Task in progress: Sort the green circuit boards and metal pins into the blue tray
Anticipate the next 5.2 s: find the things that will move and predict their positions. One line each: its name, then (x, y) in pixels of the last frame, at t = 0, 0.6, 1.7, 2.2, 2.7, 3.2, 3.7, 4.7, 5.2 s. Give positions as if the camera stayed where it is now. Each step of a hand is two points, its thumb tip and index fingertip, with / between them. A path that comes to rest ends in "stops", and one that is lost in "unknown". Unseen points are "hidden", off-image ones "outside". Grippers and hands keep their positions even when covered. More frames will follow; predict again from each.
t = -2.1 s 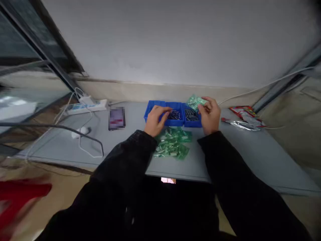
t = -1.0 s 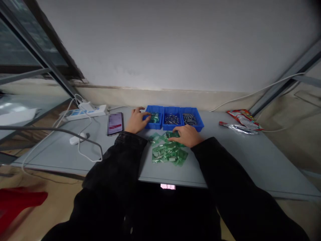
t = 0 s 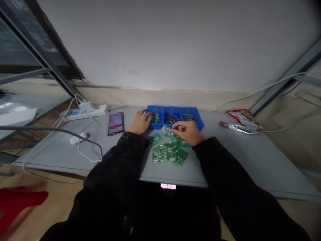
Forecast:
green bag of small circuit boards: (169, 132) (171, 121) (171, 122) (172, 122) (172, 122) (172, 123) (161, 112) (155, 115) (152, 116)
green bag of small circuit boards: hidden hidden hidden hidden hidden hidden (175, 138) (173, 139) (170, 124)
left hand: (152, 116)/(154, 114) (172, 124)/(172, 123) (171, 124)/(165, 128) (171, 123)/(165, 128) (172, 125)/(171, 122) (172, 125)/(170, 123) (158, 112)/(160, 107) (168, 121)/(171, 120) (174, 127)/(172, 123)
right hand: (170, 130)/(172, 131) (178, 122)/(176, 121) (175, 126)/(174, 126) (174, 126)/(175, 126) (175, 126)/(175, 128) (174, 125)/(174, 127) (181, 119)/(181, 118) (169, 143)/(170, 144) (175, 122)/(176, 124)

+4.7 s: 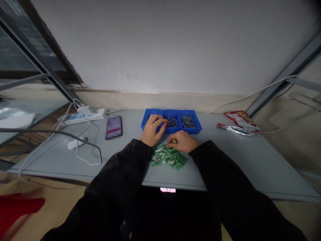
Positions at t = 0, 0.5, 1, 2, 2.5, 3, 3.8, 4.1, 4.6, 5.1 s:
green bag of small circuit boards: (172, 142) (168, 128) (171, 126) stops
left hand: (166, 124)/(169, 123) (172, 130)/(171, 126) (172, 131)/(169, 125) (170, 127)/(167, 127) stops
right hand: (167, 147)/(169, 147) (174, 126)/(175, 128) (174, 127)/(175, 129) (171, 128)/(176, 130) stops

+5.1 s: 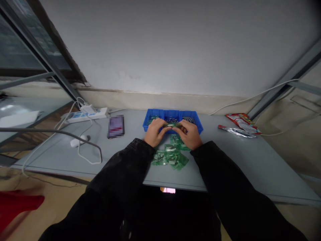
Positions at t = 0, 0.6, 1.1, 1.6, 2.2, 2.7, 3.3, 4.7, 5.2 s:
green bag of small circuit boards: (173, 125) (173, 125) (173, 125) (172, 125) (154, 118) stops
green bag of small circuit boards: hidden hidden hidden (170, 149) (170, 149) (170, 148) (173, 134) (174, 127) (174, 127)
left hand: (171, 127)/(168, 128) (172, 129)/(171, 126) (172, 128)/(167, 131) (172, 128)/(167, 131) (153, 115)/(152, 114) (154, 119)/(154, 117) (162, 120)/(164, 120) (172, 130)/(172, 129) (172, 129)/(170, 129)
right hand: (173, 128)/(178, 132) (174, 127)/(176, 129) (174, 128)/(178, 132) (174, 128)/(179, 133) (170, 135)/(172, 136) (166, 150)/(171, 145) (173, 130)/(175, 132) (173, 130)/(174, 129) (173, 129)/(174, 127)

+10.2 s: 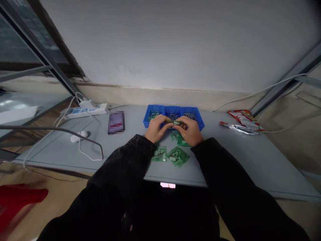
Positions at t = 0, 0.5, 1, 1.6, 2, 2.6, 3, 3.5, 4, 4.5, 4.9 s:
green bag of small circuit boards: (176, 123) (163, 107) (153, 107) (154, 115) stops
green bag of small circuit boards: (175, 136) (175, 136) (175, 136) (175, 136) (175, 136) (175, 136) (174, 135) (175, 120) stops
left hand: (173, 124)/(171, 124) (161, 112)/(158, 106) (155, 108)/(151, 105) (158, 112)/(157, 117) (158, 112)/(158, 115) (169, 118)/(172, 116) (170, 119)/(174, 117) (176, 125)/(173, 125) (174, 123)/(173, 122) stops
right hand: (174, 126)/(175, 125) (192, 111)/(192, 112) (174, 128)/(172, 128) (170, 140)/(172, 131) (171, 142)/(170, 133) (170, 141)/(171, 131) (171, 136)/(170, 133) (178, 122)/(176, 120) (176, 123)/(178, 116) (180, 120)/(177, 118) (176, 123)/(175, 119)

